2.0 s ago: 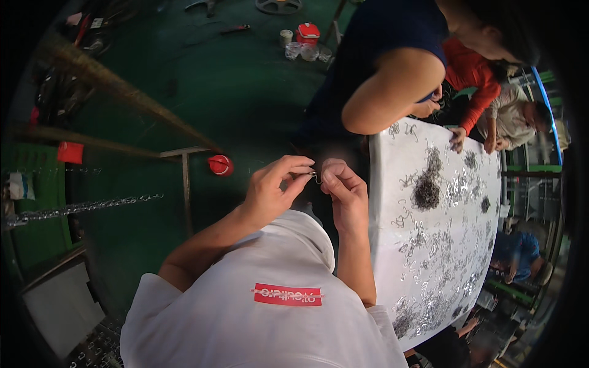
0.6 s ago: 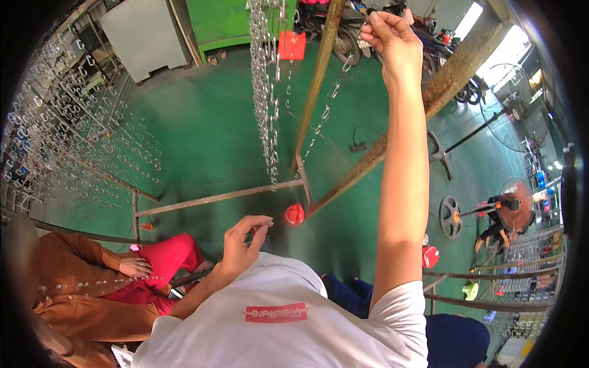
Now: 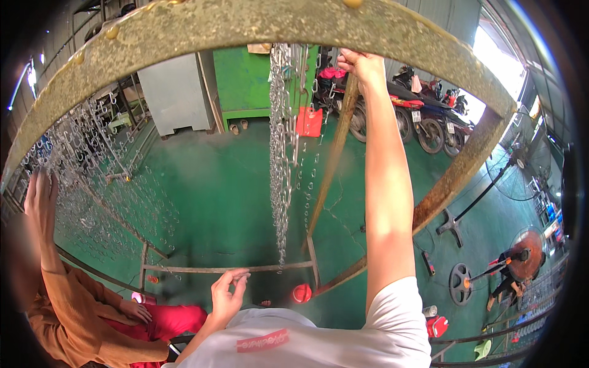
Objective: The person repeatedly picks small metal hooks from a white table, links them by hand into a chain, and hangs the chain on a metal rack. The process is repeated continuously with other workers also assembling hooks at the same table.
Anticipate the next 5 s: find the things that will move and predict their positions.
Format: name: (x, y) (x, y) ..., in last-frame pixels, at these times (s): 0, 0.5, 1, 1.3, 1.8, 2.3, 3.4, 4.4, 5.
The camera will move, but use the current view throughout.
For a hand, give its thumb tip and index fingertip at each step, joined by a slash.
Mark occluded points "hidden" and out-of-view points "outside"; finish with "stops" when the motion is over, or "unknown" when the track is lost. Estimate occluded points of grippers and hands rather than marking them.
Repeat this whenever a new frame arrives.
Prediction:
long chain of metal hooks: (318, 147) (306, 148) (308, 152) (308, 149) (307, 142) (307, 121) (310, 161) stops
short chain of metal hooks: hidden hidden hidden hidden hidden hidden (302, 218) (328, 285) (350, 342)
left hand: (243, 278)/(245, 271) (233, 268)/(234, 261) (234, 265)/(235, 258) (234, 266)/(235, 260) (234, 271)/(235, 265) (233, 276)/(233, 270) (236, 297)/(237, 291) (285, 316)/(287, 312) (295, 332)/(297, 332)
right hand: (343, 46)/(345, 43) (351, 24)/(354, 22) (353, 25)/(358, 22) (352, 16)/(357, 14) (344, 0)/outside (332, 15)/(339, 11) (302, 206)/(305, 202) (315, 251)/(318, 250) (349, 345)/(352, 345)

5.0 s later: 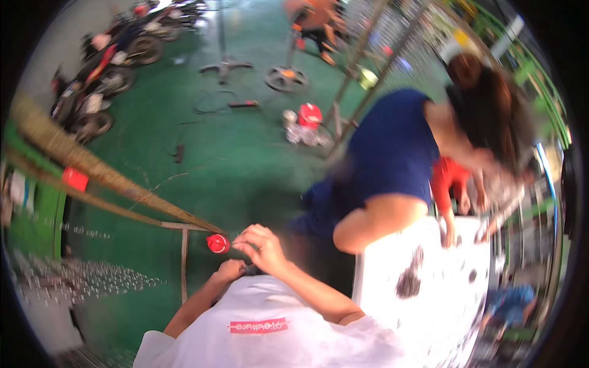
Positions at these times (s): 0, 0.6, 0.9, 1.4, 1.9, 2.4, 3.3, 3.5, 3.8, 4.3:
short chain of metal hooks: (232, 245) (324, 299) (348, 329) (368, 343) (366, 351) (358, 345) (359, 346) (360, 347) (360, 336) (362, 334)
shiny silver hook: hidden hidden hidden hidden hidden hidden hidden (390, 320) (381, 330) (366, 332)
left hand: (243, 270)/(243, 268) (289, 256)/(292, 262) (364, 294)/(366, 298) (385, 326)/(390, 326) (386, 323)/(387, 322) (389, 324)/(390, 324) (387, 321)/(388, 318) (391, 321)/(390, 319) (382, 330)/(386, 328) (366, 332)/(370, 331)
right hand: (236, 246)/(237, 243) (324, 301)/(327, 302) (345, 331)/(349, 333) (359, 346)/(362, 349) (356, 352)/(360, 354) (354, 349)/(356, 352) (354, 347)/(356, 349) (355, 345)/(356, 347) (359, 341)/(359, 343) (356, 331)/(358, 333)

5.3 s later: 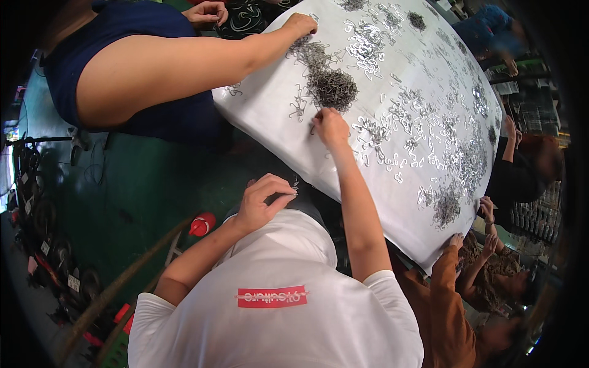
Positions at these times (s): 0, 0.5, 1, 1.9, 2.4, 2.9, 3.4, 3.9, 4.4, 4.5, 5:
short chain of metal hooks: (296, 187) (284, 200) (288, 199) (307, 200) (308, 202) (289, 191) (287, 188) (294, 192) (309, 206) (312, 211) (330, 214)
thin dark wire hook: (313, 123) (306, 116) (294, 200) hidden hidden hidden hidden hidden hidden hidden hidden
shiny silver hook: hidden hidden hidden (353, 148) (326, 167) (295, 191) hidden hidden hidden hidden hidden
thin dark wire hook: hidden hidden hidden hidden hidden hidden (306, 106) (317, 117) (314, 211) (315, 213) (335, 223)
left hand: (290, 196)/(291, 192) (281, 200)/(282, 196) (283, 200)/(287, 194) (352, 152)/(352, 148) (323, 168)/(326, 163) (287, 193)/(292, 188) (284, 194)/(287, 189) (290, 194)/(292, 189) (302, 205)/(307, 201) (305, 208)/(311, 204) (341, 179)/(347, 175)
right hand: (316, 120)/(324, 118) (305, 119)/(309, 120) (302, 198)/(301, 198) (306, 215)/(310, 214) (304, 211)/(308, 210) (288, 199)/(294, 194) (308, 107)/(312, 107) (315, 113)/(318, 117) (322, 208)/(322, 205) (321, 212)/(322, 208) (332, 224)/(334, 224)

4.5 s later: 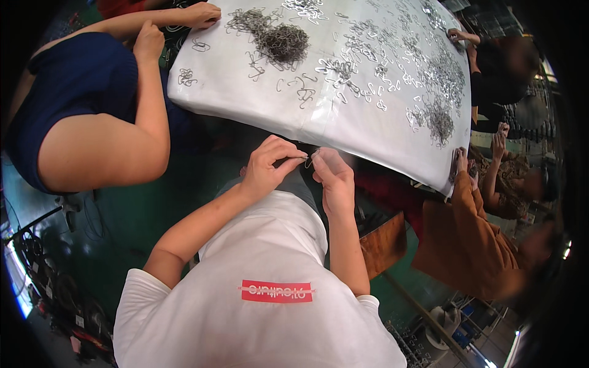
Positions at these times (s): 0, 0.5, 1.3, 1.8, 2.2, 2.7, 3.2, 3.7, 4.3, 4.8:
short chain of metal hooks: (306, 161) (326, 157) (315, 157) (302, 154) (285, 155) (282, 150) (300, 153) (323, 149) (329, 149) (317, 155)
thin dark wire hook: (310, 161) (334, 164) hidden hidden hidden hidden hidden hidden hidden hidden
shiny silver hook: hidden hidden (323, 134) (303, 152) hidden hidden hidden hidden hidden hidden
thin dark wire hook: hidden hidden hidden hidden (263, 75) (274, 79) (309, 156) hidden hidden hidden
shiny silver hook: hidden hidden hidden hidden hidden hidden hidden hidden (336, 75) (335, 99)
left hand: (298, 161)/(302, 154) (324, 123)/(328, 117) (319, 136)/(320, 132) (295, 155)/(298, 151) (279, 159)/(280, 152) (276, 154)/(277, 147) (293, 156)/(295, 150) (315, 139)/(318, 132) (334, 79)/(333, 74) (329, 98)/(330, 94)
right hand: (316, 157)/(315, 154) (332, 167)/(334, 166) (321, 160)/(322, 158) (303, 157)/(304, 151) (265, 77)/(270, 76) (276, 73)/(275, 79) (314, 148)/(313, 148) (331, 154)/(333, 153) (331, 159)/(333, 157) (321, 165)/(324, 163)

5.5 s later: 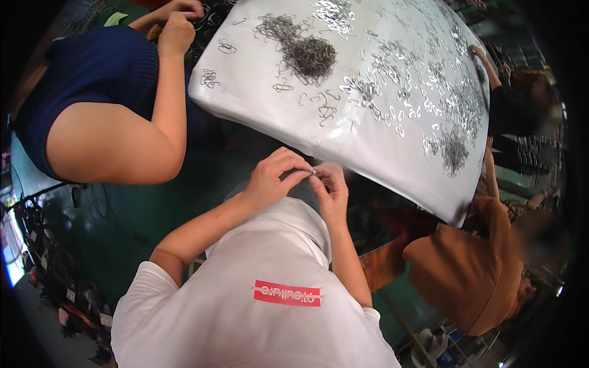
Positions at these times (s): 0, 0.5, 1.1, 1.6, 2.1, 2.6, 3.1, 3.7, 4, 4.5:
short chain of metal hooks: (313, 172) (300, 165) (309, 168) (340, 172) (346, 179) (338, 175) (315, 169) (294, 165) (300, 168) (323, 178)
thin dark wire hook: hidden (283, 86) (315, 170) (346, 176) hidden hidden hidden hidden hidden hidden
shiny silver hook: hidden hidden hidden hidden (349, 103) (340, 143) (316, 166) hidden hidden hidden
thin dark wire hook: hidden hidden hidden hidden hidden hidden hidden (287, 86) (307, 104) (325, 178)
left hand: (304, 173)/(307, 169) (294, 169)/(295, 163) (301, 171)/(302, 166) (331, 163)/(335, 158) (349, 104)/(349, 98) (340, 140)/(344, 125) (311, 169)/(319, 150) (292, 176)/(296, 168) (296, 171)/(300, 164) (314, 177)/(321, 160)
right hand: (312, 175)/(315, 169) (284, 90)/(287, 88) (322, 166)/(321, 162) (343, 178)/(347, 177) (344, 190)/(348, 188) (336, 183)/(339, 182) (310, 176)/(314, 172) (289, 82)/(292, 82) (309, 105)/(310, 107) (329, 179)/(329, 178)

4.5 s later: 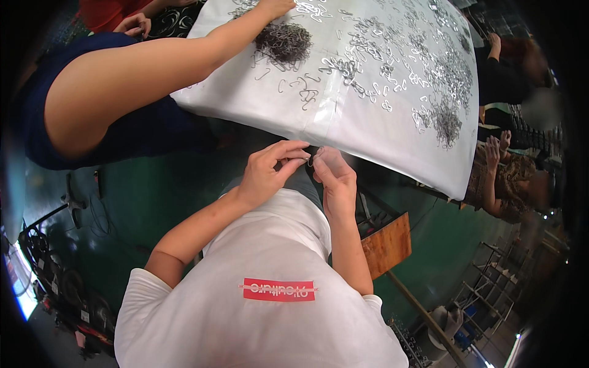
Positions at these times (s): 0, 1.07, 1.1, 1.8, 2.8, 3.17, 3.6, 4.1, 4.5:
short chain of metal hooks: (309, 161) (336, 156) (335, 157) (316, 150) (296, 150) (304, 149) (328, 156) (342, 157) (346, 156)
shiny silver hook: hidden (365, 100) (365, 99) (316, 148) hidden hidden hidden hidden hidden
thin dark wire hook: hidden hidden hidden hidden (258, 59) (286, 87) (335, 160) (350, 162) hidden
left hand: (300, 161)/(305, 142) (363, 92)/(368, 90) (362, 94)/(366, 92) (310, 152)/(314, 144) (289, 156)/(294, 149) (300, 157)/(303, 151) (319, 158)/(324, 152) (340, 138)/(346, 132) (361, 97)/(362, 96)
right hand: (315, 161)/(316, 160) (335, 170)/(339, 168) (334, 170)/(338, 168) (312, 156)/(314, 150) (263, 67)/(263, 66) (288, 86)/(290, 85) (343, 153)/(341, 151) (346, 166)/(350, 165) (344, 169)/(348, 168)

